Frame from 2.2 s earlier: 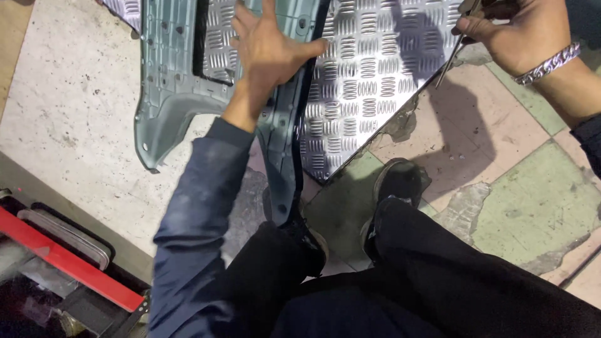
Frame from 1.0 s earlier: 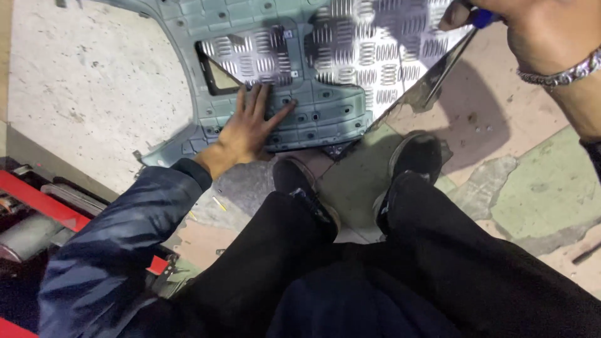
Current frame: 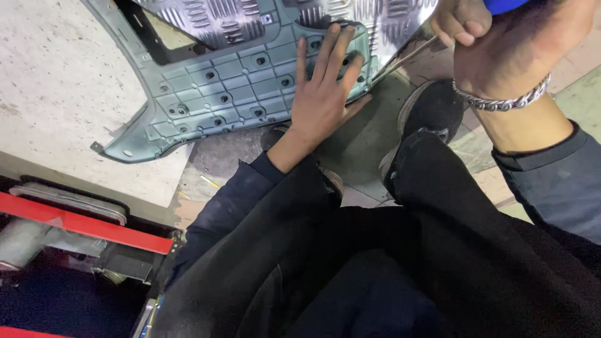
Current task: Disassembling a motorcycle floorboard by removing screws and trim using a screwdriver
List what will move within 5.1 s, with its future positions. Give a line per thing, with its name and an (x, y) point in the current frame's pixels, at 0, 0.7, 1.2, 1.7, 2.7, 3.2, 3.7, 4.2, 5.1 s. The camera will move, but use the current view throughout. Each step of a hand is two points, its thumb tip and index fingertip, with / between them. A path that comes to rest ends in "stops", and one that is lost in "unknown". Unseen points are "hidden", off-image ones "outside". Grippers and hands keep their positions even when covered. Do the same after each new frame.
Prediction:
blue-handled screwdriver: (474, 14) (448, 12) hidden hidden (374, 37) outside outside outside outside
right hand: outside outside/(478, 4) unknown

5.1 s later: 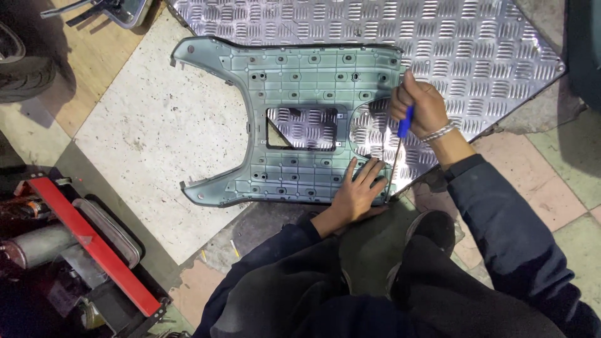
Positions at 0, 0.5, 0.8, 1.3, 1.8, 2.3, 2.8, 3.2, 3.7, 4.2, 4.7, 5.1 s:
blue-handled screwdriver: (402, 136) (408, 134) (402, 134) (408, 134) (409, 130) (404, 133) (403, 136) (405, 149) stops
left hand: (390, 203)/(383, 178) (390, 203)/(384, 178) (391, 204)/(383, 177) (392, 201)/(384, 177) (393, 204)/(384, 178) (393, 205)/(384, 178) (395, 207)/(390, 175) (399, 182)/(398, 174) (404, 174)/(406, 167) (407, 178)/(399, 169) (404, 180)/(387, 177) (405, 183)/(388, 180)
right hand: (410, 70)/(410, 103) (415, 73)/(410, 99) (402, 75)/(404, 97) (426, 74)/(411, 92) (400, 95)/(417, 86) (425, 82)/(414, 83) (431, 85)/(402, 89) (436, 94)/(410, 130) (398, 158)/(406, 160) (404, 160)/(406, 158) (398, 159)/(405, 161) (398, 158)/(407, 163)

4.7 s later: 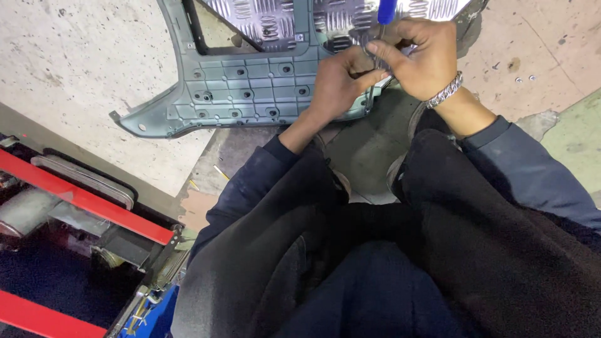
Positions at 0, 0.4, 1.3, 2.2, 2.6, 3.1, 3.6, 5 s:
gray-green plastic floorboard: (247, 59) (247, 59) (247, 59) (247, 59) (247, 59) (247, 59) (279, 76) outside
blue-handled screwdriver: (383, 26) (388, 20) (402, 15) (433, 13) (511, 20) (557, 58) (420, 72) (499, 117)
long curved gray trim strip: (244, 125) (244, 125) (244, 125) (244, 125) (244, 125) (244, 125) (279, 133) (424, 198)
left hand: (386, 76)/(362, 79) (389, 81)/(365, 81) (368, 103)/(364, 87) (366, 109)/(363, 106) (387, 95)/(386, 86) (436, 61)/(447, 44) (326, 146)/(327, 145) (404, 187)/(414, 195)
right hand: (374, 46)/(383, 47) (374, 43)/(387, 48) (382, 34)/(407, 47) (431, 9)/(430, 6) outside (538, 64)/(539, 73) (397, 75)/(403, 86) (471, 135)/(458, 140)

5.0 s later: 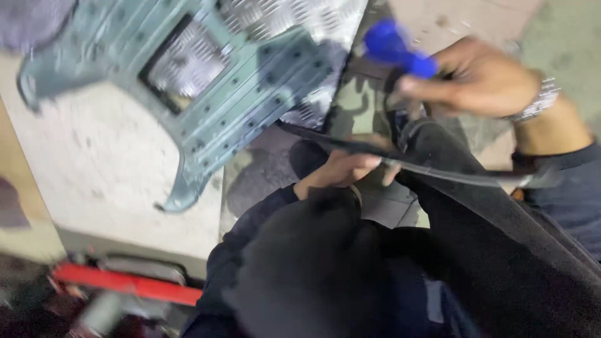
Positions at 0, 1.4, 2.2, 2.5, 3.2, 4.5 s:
blue-handled screwdriver: (427, 68) (489, 61) (458, 80) (452, 85) (450, 85) (446, 89)
long curved gray trim strip: (394, 161) (505, 58) (474, 51) (469, 54) (466, 58) (462, 69)
left hand: (376, 160)/(391, 163) (401, 41)/(398, 27) (417, 40)/(414, 26) (415, 37)/(411, 26) (407, 37)/(405, 30) (412, 46)/(418, 28)
right hand: (411, 93)/(408, 102) (465, 51)/(478, 73) (439, 79)/(441, 59) (437, 81)/(443, 55) (431, 80)/(437, 65) (425, 88)/(430, 72)

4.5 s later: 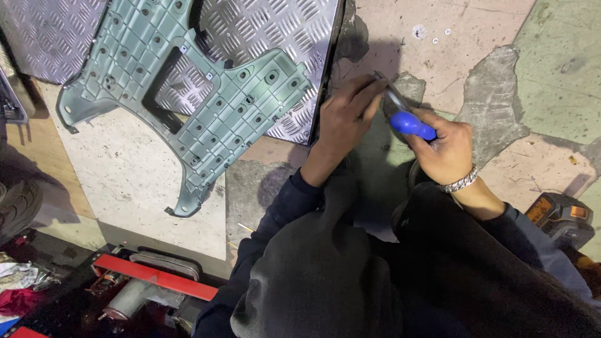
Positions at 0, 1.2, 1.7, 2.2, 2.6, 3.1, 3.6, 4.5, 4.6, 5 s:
blue-handled screwdriver: (425, 132) (426, 130) (426, 130) (425, 131) (455, 134) (483, 108) (459, 120) (449, 126) stops
long curved gray trim strip: (423, 131) (421, 139) (423, 140) (424, 137) (437, 133) (465, 111) (440, 115) (432, 117) (430, 118) (429, 123)
left hand: (382, 95)/(386, 78) (377, 91)/(375, 80) (382, 90)/(375, 71) (383, 93)/(387, 80) (381, 61)/(384, 38) (382, 45)/(383, 37) (419, 78)/(420, 61) (412, 80)/(412, 66) (411, 80)/(414, 66) (415, 84)/(416, 73)
right hand: (403, 129)/(410, 113) (402, 127)/(407, 116) (403, 127)/(408, 118) (403, 131)/(407, 119) (441, 137)/(439, 137) (468, 113)/(468, 109) (438, 125)/(445, 102) (429, 131)/(434, 116) (429, 131)/(432, 117) (429, 135)/(431, 138)

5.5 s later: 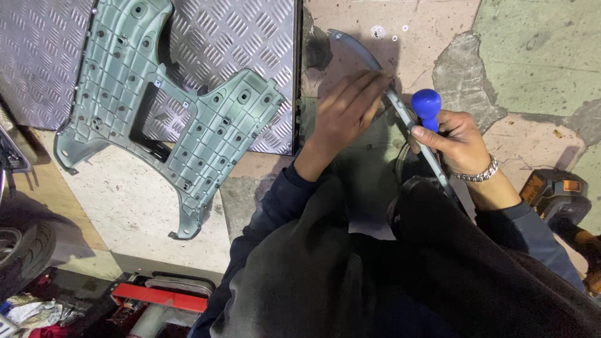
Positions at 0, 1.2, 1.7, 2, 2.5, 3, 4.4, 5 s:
blue-handled screwdriver: (430, 123) (425, 128) (466, 122) (479, 107) (456, 111) (444, 119) (438, 123) (435, 125)
long curved gray trim strip: (409, 123) (407, 128) (447, 110) (456, 99) (432, 102) (422, 109) (414, 113) (410, 114)
small silver screw: (394, 38) (394, 38) (394, 38) (393, 38) (415, 77) (413, 79) hidden (412, 88)
left hand: (382, 90)/(387, 74) (374, 93)/(383, 78) (388, 47)/(375, 22) (386, 49)/(388, 39) (401, 81)/(394, 73) (402, 91)/(402, 76) (402, 93)/(411, 85) (397, 93)/(398, 81)
right hand: (417, 132)/(414, 130) (412, 136)/(413, 139) (451, 129)/(450, 133) (463, 110)/(454, 104) (443, 116)/(446, 123) (429, 124)/(427, 127) (422, 127)/(418, 137) (418, 128)/(416, 138)

